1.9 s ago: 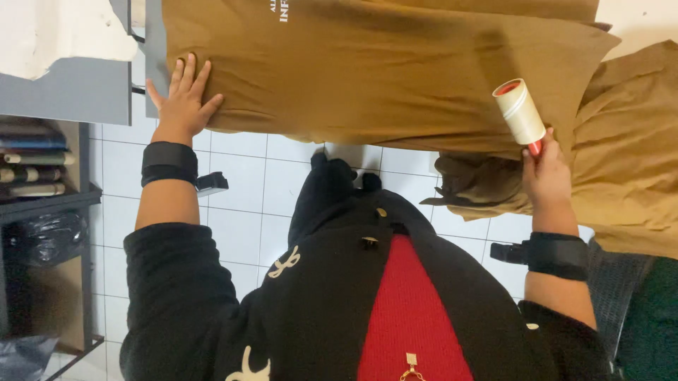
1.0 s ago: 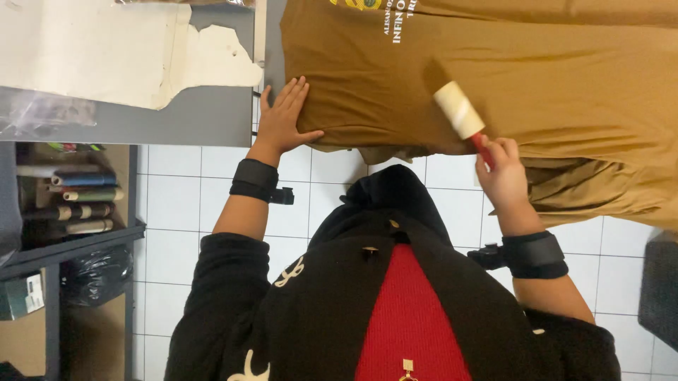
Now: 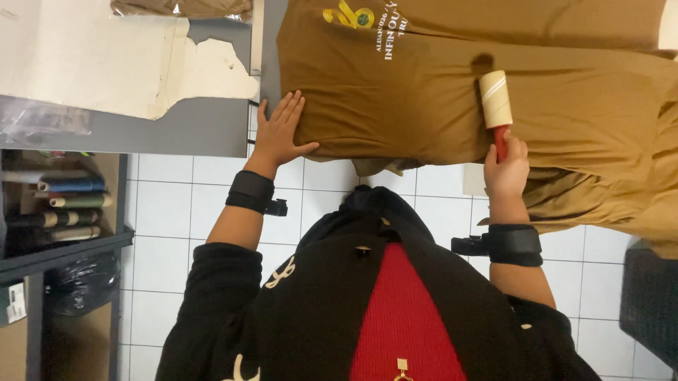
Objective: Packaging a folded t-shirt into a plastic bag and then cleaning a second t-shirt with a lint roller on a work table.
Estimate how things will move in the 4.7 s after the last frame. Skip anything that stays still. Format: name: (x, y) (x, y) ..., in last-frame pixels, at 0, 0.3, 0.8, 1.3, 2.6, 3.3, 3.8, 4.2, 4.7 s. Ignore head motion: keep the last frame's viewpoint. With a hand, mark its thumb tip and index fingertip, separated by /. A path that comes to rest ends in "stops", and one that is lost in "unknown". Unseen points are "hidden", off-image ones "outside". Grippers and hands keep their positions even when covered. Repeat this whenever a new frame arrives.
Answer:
lint roller with red handle: (496, 108) (430, 129) (471, 110) (472, 111) (513, 131) (590, 124) (579, 130) (618, 144) (567, 101)
brown t-shirt with yellow 26 print: (471, 79) (471, 79) (471, 79) (471, 79) (471, 79) (471, 79) (473, 69) (465, 49) (483, 55)
left hand: (318, 147)/(301, 98) (321, 142)/(305, 92) (328, 137)/(313, 88) (325, 138)/(312, 87) (326, 140)/(314, 88) (327, 144)/(315, 93) (313, 161)/(300, 111) (289, 160)/(284, 140) (309, 121)/(285, 83)
right hand: (494, 146)/(506, 133) (447, 164)/(452, 148) (472, 149)/(482, 134) (473, 150)/(485, 136) (509, 168)/(522, 158) (567, 159)/(587, 148) (565, 165)/(586, 151) (598, 177)/(621, 164) (560, 142)/(569, 129)

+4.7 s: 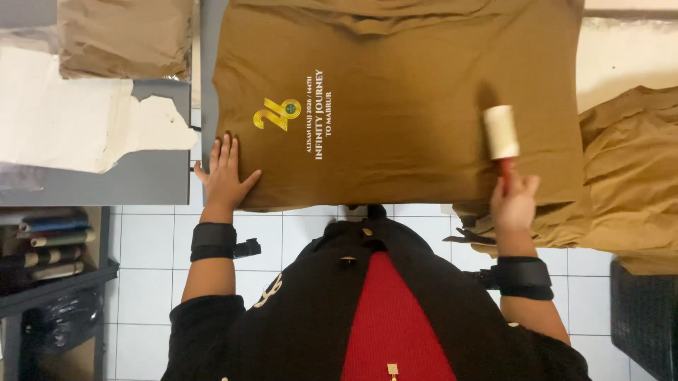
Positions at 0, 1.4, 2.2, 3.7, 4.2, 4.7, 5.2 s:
lint roller with red handle: (502, 142) (283, 140) (374, 83) outside (646, 134) (640, 104) (640, 104)
white cardboard folding board: (69, 125) (69, 125) (69, 125) (69, 125) (69, 125) (69, 125) (27, 129)
left hand: (259, 173)/(232, 140) (281, 173)/(250, 131) (272, 176)/(234, 133) (247, 194)/(219, 165) (227, 203)/(213, 180) (144, 183)/(100, 157) (141, 200)/(121, 180)
right hand: (500, 181)/(507, 168) (364, 153)/(367, 142) (416, 94)/(425, 77) outside (659, 86)/outside unknown

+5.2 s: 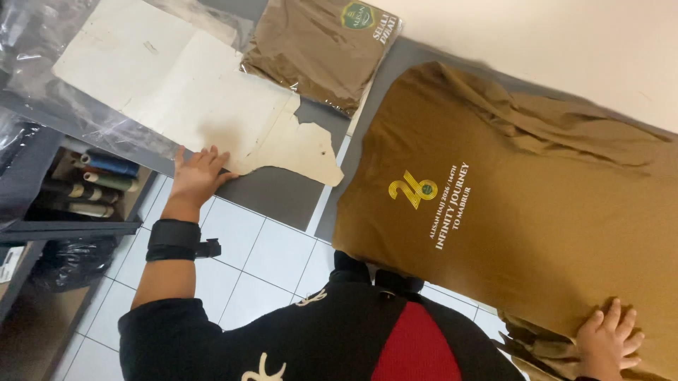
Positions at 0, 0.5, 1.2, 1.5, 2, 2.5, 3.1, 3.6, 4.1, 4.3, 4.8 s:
brown t-shirt with yellow 26 print: (519, 212) (519, 212) (519, 212) (519, 212) (519, 212) (519, 212) (519, 212) (519, 212) (543, 182) (545, 162) (546, 131)
white cardboard folding board: (191, 90) (183, 96) (459, 143) (471, 164) (497, 201) (506, 200) (510, 204) (514, 205) (470, 215) stops
left hand: (232, 178)/(224, 154) (194, 157)/(196, 155) (488, 195)/(497, 185) (448, 225)/(461, 198) (371, 209)/(355, 174) (378, 213)/(360, 171) (377, 219)/(370, 177) (386, 187)/(385, 159) (413, 56)/(416, 40) (424, 35)/(427, 23) outside
right hand: (598, 312)/(617, 300) (584, 304)/(603, 294) (572, 299)/(587, 284) (556, 297)/(567, 282) (542, 283)/(550, 265) (557, 277)/(572, 266) (570, 280)/(582, 264) (669, 264)/(677, 249) outside outside outside

